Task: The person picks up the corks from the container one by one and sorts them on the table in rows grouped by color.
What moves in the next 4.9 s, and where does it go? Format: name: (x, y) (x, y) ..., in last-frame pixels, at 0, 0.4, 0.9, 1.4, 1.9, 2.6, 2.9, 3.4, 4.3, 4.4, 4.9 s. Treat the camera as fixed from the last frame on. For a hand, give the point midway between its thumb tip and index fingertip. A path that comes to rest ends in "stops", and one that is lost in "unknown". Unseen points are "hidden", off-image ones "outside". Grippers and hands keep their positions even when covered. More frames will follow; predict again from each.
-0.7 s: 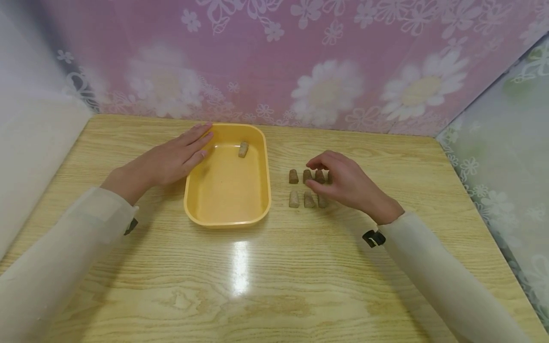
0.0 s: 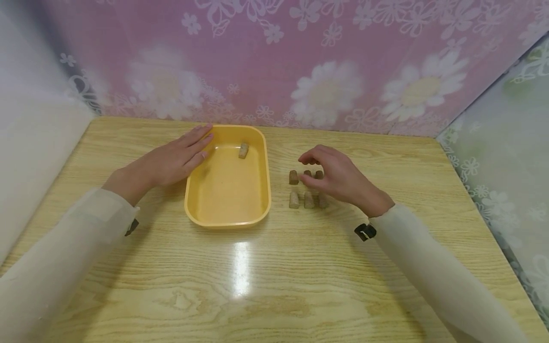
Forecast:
right hand: (306, 171) (298, 167) (288, 161) (280, 157) (272, 155) (260, 153) (253, 151) (247, 149) stops

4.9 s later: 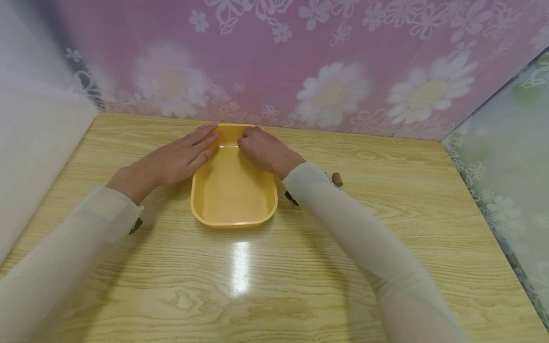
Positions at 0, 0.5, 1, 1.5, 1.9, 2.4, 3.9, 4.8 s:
light beige cork: hidden hidden hidden hidden hidden (244, 162) (260, 156) (283, 153)
right hand: (251, 150) (246, 154) (240, 155) (245, 162) (249, 163) (250, 165) (263, 158) (286, 156)

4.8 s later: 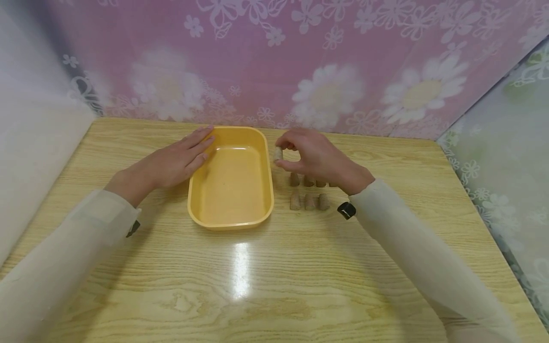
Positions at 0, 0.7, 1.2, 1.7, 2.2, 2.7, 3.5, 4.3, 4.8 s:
light beige cork: (279, 154) (299, 162) (315, 169) (329, 177) (337, 185) (345, 193) (340, 200) stops
right hand: (282, 158) (304, 165) (320, 172) (333, 180) (342, 186) (351, 194) (344, 200) stops

